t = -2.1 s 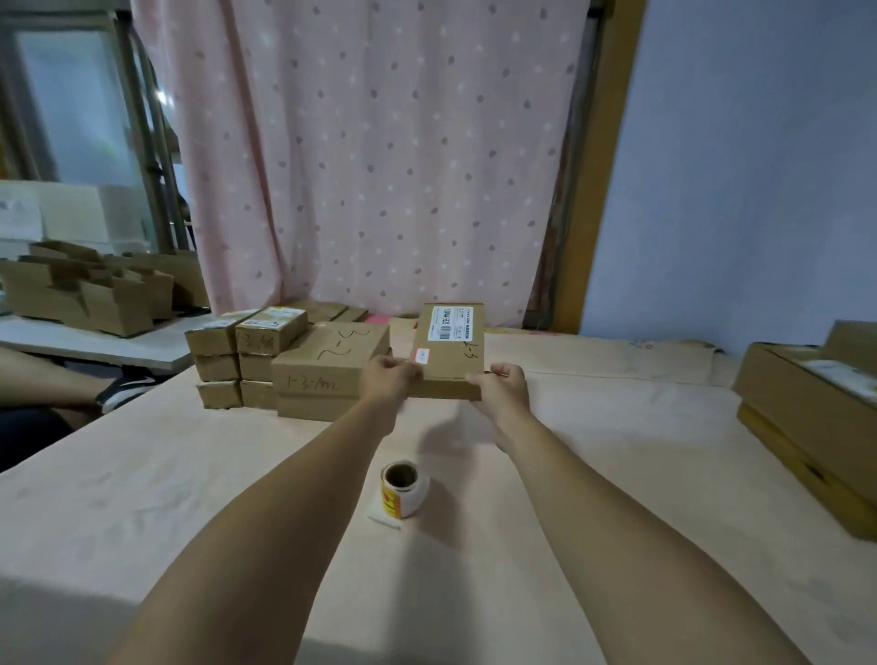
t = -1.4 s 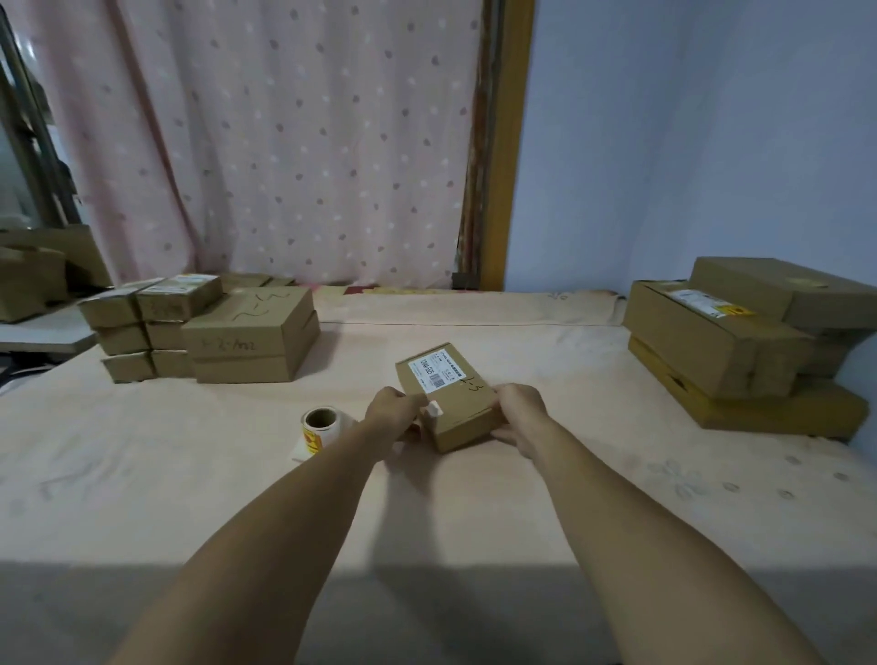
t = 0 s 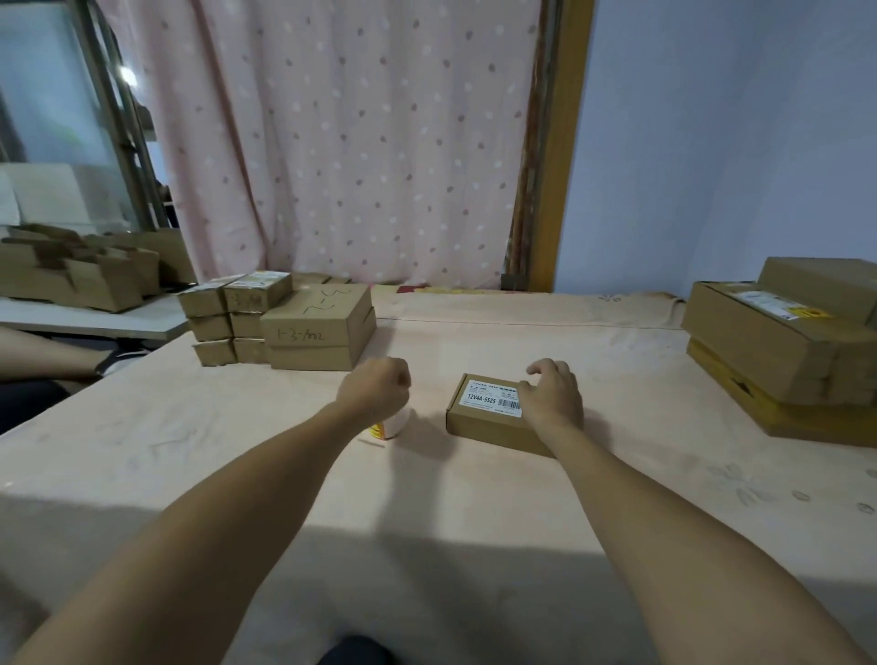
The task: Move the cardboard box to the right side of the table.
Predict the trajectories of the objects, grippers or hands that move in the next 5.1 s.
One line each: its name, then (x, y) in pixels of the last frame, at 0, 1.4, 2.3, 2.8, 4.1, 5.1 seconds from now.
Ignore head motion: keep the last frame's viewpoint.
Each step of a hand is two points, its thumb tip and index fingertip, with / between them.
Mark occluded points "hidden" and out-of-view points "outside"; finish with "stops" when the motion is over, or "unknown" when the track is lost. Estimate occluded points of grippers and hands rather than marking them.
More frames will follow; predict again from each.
roll of yellow stickers: (388, 418) (400, 372) (418, 379) (391, 390) (387, 414) (387, 414)
yellow and red sticker: hidden (412, 366) (428, 370) (454, 356) (561, 407) (552, 411)
left hand: (394, 386)/(406, 387) (405, 388)/(413, 371) (427, 378)/(407, 385) (390, 394)/(387, 392) (524, 401)/(528, 399) (535, 403)/(536, 394)
right hand: (527, 383)/(529, 372) (417, 368)/(430, 362) (428, 362)/(430, 367) (473, 363)/(468, 362) (566, 404)/(558, 394) (560, 406)/(554, 398)

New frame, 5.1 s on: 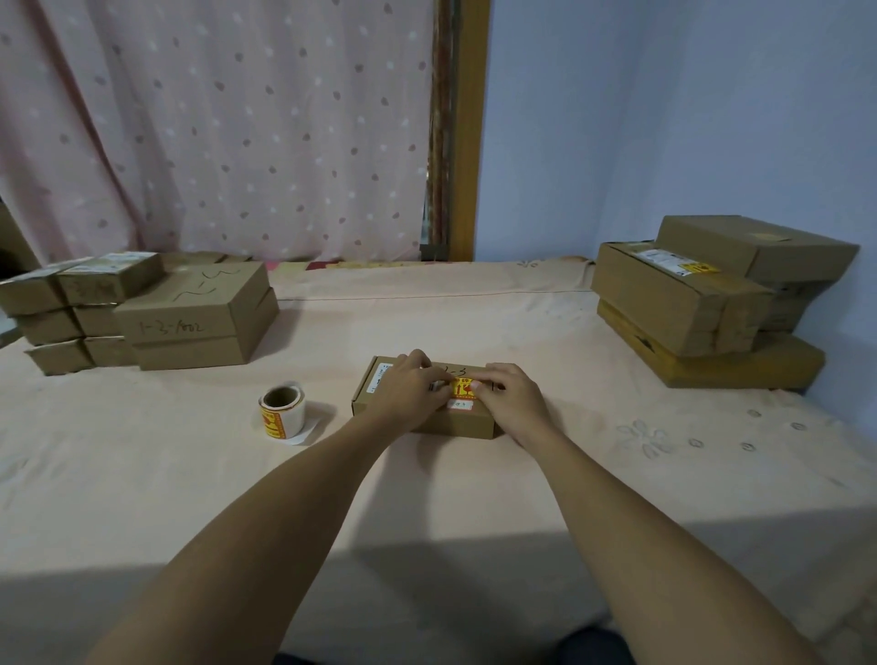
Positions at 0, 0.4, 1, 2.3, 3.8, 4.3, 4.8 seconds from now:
small cardboard box with white shipping label: (428, 398) (428, 398) (443, 388) (578, 349) (596, 342) stops
yellow and red sticker: (465, 388) (466, 385) (474, 386) (601, 353) (612, 346) stops
left hand: (449, 381)/(450, 371) (456, 386)/(450, 379) (396, 391)/(393, 392) (595, 360)/(582, 358) (415, 310)/(402, 294) (139, 327)/(122, 325) (130, 313)/(123, 326)
right hand: (475, 381)/(470, 373) (463, 383)/(467, 370) (493, 384)/(498, 381) (621, 372)/(636, 362) (472, 304)/(492, 293) (257, 308)/(283, 293) (198, 314)/(237, 299)

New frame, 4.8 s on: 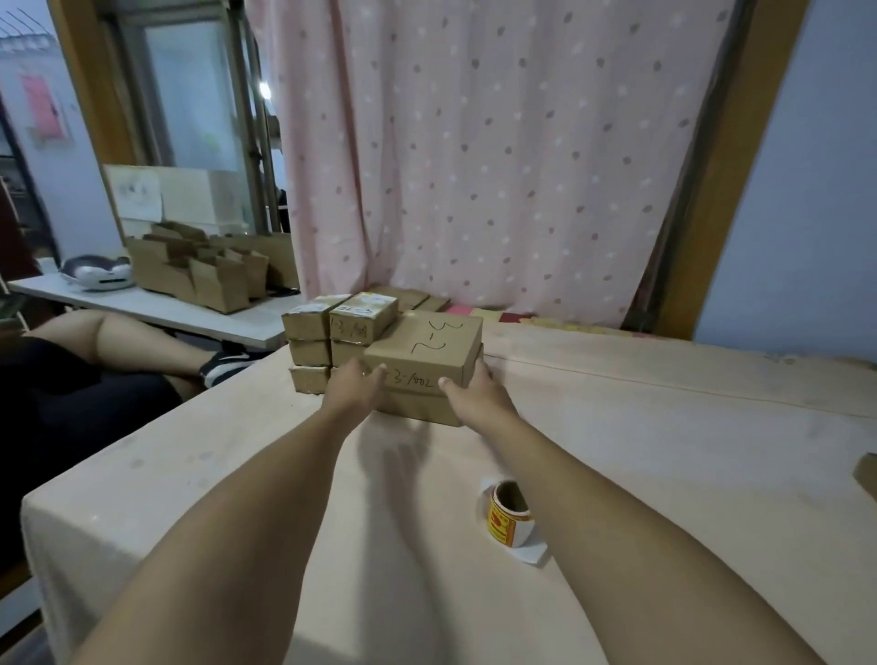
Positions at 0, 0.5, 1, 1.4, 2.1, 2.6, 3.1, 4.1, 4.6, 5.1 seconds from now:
cardboard box marked 3-2: (425, 351) (429, 352) (506, 356) (634, 431) (722, 553) (726, 557) (745, 575) stops
roll of yellow stickers: (511, 514) (511, 514) (511, 514) (511, 514) (511, 514) (511, 514) (516, 520) (565, 457) (594, 461) (587, 456)
yellow and red sticker: hidden hidden hidden hidden hidden hidden hidden (584, 462) (606, 464) (603, 466)
left hand: (382, 364)/(370, 371) (390, 359)/(380, 356) (457, 360)/(461, 357) (586, 429)/(566, 444) (644, 513)/(623, 507) (638, 497)/(621, 487) (531, 503)/(521, 491) (600, 440)/(567, 458) (600, 488)/(600, 466) (596, 474)/(584, 470)
right hand: (440, 378)/(468, 364) (449, 376)/(460, 372) (561, 370)/(565, 383) (748, 472)/(720, 459) outside (840, 575)/(822, 555) (745, 507)/(723, 493) (585, 472)/(595, 446) (623, 467)/(627, 447) (616, 455)/(623, 455)

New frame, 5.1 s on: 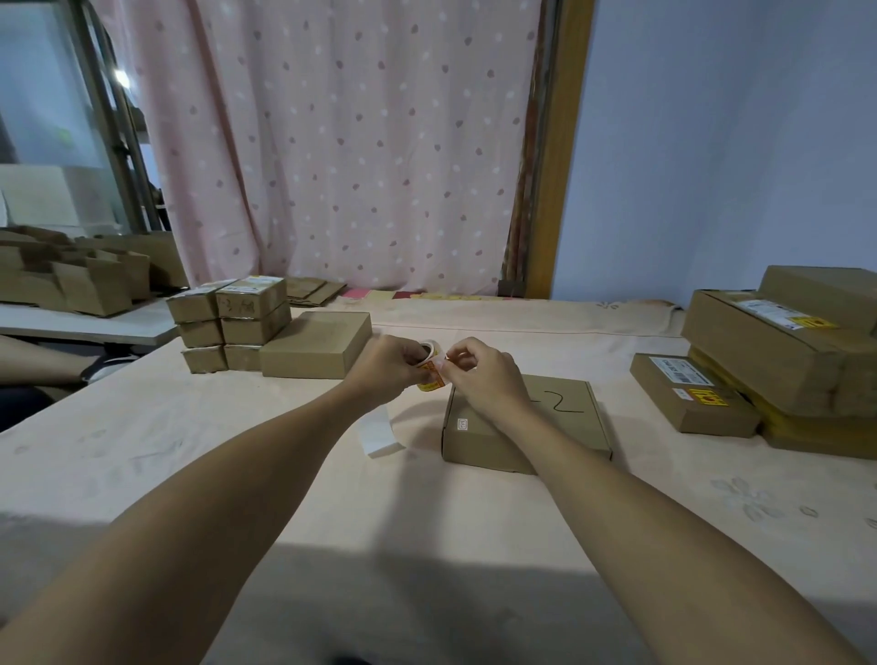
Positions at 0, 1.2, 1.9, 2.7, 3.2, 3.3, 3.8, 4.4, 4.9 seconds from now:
cardboard box marked 3-2: (528, 422) (528, 422) (528, 422) (528, 422) (528, 422) (528, 422) (527, 422) (540, 415) (624, 387)
roll of yellow stickers: (428, 367) (379, 426) (374, 421) stops
yellow and red sticker: (434, 369) (491, 384) (570, 414) (573, 420) (571, 419) (573, 418) (574, 420) (577, 418) (627, 397)
left hand: (431, 376)/(423, 375) (399, 397)/(393, 403) (535, 404)/(540, 403) (559, 415)/(560, 407) (557, 415)/(558, 406) (557, 415)/(558, 405) (572, 435)/(554, 425) (545, 456)/(554, 417) (589, 385)/(555, 386)
right hand: (439, 358)/(448, 359) (502, 386)/(507, 378) (576, 398)/(573, 395) (574, 408)/(595, 404) (575, 413)/(592, 403) (568, 415)/(591, 401) (591, 419)/(588, 421) (595, 427)/(605, 434) (633, 409)/(637, 420)

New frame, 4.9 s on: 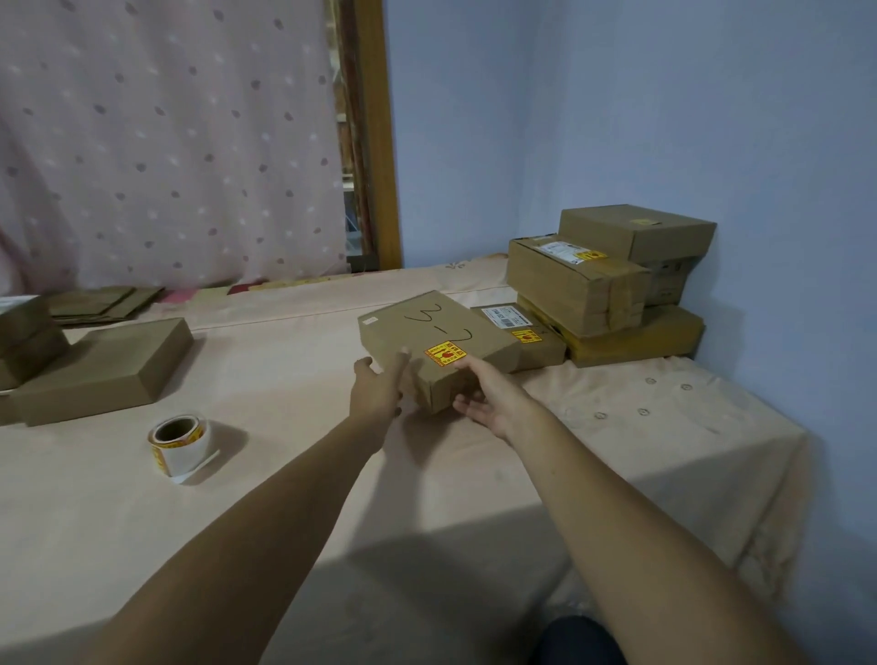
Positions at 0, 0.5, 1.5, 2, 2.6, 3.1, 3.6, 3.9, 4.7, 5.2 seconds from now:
small cardboard box with white shipping label: (521, 335) (514, 332) (486, 316) (423, 329) (462, 327) (511, 315) (516, 315) (513, 313) (530, 310) (530, 310)
cardboard box marked 3-2: (437, 346) (424, 357) (418, 363) (397, 375) (442, 372) (486, 358) (489, 357) (486, 356) (531, 349) (531, 349)
yellow and red sticker: (526, 336) (525, 336) (455, 334) (415, 333) (470, 326) (526, 315) (531, 312) (528, 310) stops
yellow and red sticker: (447, 354) (424, 357) (405, 367) (396, 374) hidden hidden hidden hidden hidden hidden
left hand: (407, 351)/(382, 358) (407, 354)/(391, 352) (381, 366)/(366, 366) (376, 377)/(386, 381) (433, 362)/(435, 360) (491, 344)/(481, 346) (486, 346)/(481, 351) (483, 347)/(479, 350) (381, 326)/(378, 321) (89, 371)/(77, 373)
right hand: (451, 364)/(461, 373) (500, 353)/(511, 352) (499, 310)/(498, 325) (402, 357)/(409, 357) (456, 356)/(459, 342) (516, 338)/(519, 324) (508, 353)/(519, 326) (505, 353)/(517, 323) (422, 329)/(430, 311) (202, 354)/(225, 330)

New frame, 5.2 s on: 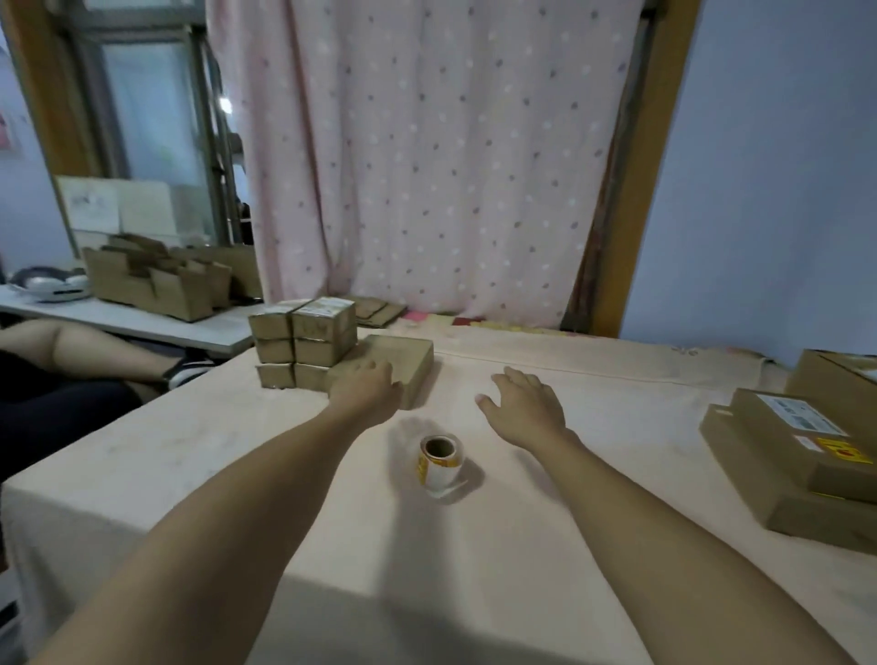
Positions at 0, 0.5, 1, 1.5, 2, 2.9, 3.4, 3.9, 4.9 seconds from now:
plain flat cardboard box with faint writing: (388, 366) (388, 366) (382, 372) (437, 364) (560, 423) (605, 490) (615, 500) stops
roll of yellow stickers: (440, 462) (440, 462) (440, 462) (440, 462) (440, 462) (440, 462) (440, 462) (445, 459) (508, 418)
left hand: (398, 380)/(385, 377) (344, 385)/(330, 385) (347, 371)/(335, 380) (396, 364)/(395, 376) (490, 378)/(469, 374) (509, 431)/(510, 424) (423, 441)/(421, 451) (430, 455)/(428, 459) (508, 431)/(522, 420)
right hand: (480, 392)/(494, 373) (405, 386)/(422, 382) (397, 373)/(409, 381) (463, 357)/(472, 363) (642, 381)/(668, 407) (676, 483)/(675, 484) (602, 441)/(589, 429) (573, 459)/(557, 457) (534, 418)/(536, 412)

